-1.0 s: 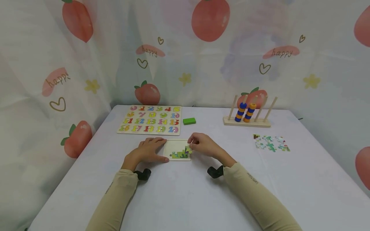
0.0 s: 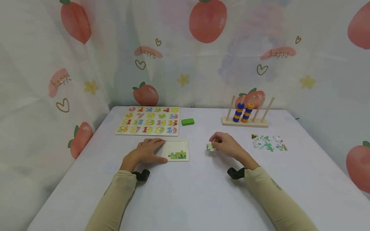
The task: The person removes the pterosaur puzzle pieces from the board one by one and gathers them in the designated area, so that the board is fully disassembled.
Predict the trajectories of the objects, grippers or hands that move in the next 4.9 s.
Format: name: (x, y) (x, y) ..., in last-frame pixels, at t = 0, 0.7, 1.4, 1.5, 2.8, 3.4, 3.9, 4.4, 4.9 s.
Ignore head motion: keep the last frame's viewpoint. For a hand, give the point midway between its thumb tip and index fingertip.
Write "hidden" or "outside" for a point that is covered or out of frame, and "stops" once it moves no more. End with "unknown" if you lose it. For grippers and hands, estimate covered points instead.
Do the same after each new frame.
green and dark corner puzzle piece: (210, 148) (230, 146) (248, 146) (251, 147) (262, 154) stops
right hand: (217, 143) (236, 141) (254, 141) (258, 141) (268, 151) (264, 143) (249, 138) (233, 140) (216, 143)

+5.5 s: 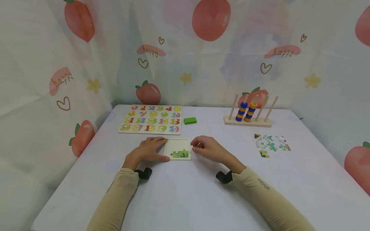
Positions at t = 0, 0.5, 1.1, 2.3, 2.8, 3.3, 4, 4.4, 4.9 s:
green edge puzzle piece with tabs: (176, 154) (176, 154) (176, 154) (177, 154) (184, 152) (197, 149) (216, 147) (226, 146) (237, 147)
right hand: (198, 147) (190, 149) (186, 154) (187, 150) (195, 148) (208, 146) (226, 143) (235, 142) (247, 143)

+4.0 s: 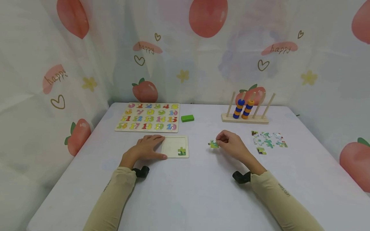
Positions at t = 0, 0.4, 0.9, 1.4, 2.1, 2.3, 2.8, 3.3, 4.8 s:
green edge puzzle piece with tabs: (213, 144) (223, 144) (234, 145) (248, 144) (273, 144) (277, 147) (275, 152) stops
right hand: (223, 140) (233, 140) (244, 141) (258, 139) (283, 140) (287, 143) (285, 149) (287, 150) (227, 143)

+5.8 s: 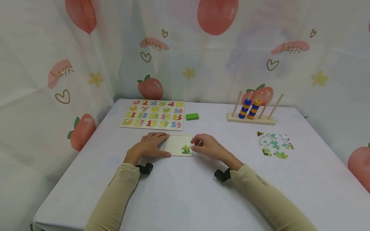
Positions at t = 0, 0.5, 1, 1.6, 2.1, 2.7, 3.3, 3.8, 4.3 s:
green leafy corner puzzle piece: (186, 150) (185, 150) (186, 149) (188, 148) (194, 149) (205, 145) (220, 142) (241, 138) (261, 139)
right hand: (198, 146) (192, 149) (192, 148) (196, 144) (202, 144) (212, 141) (227, 137) (247, 133) (268, 134)

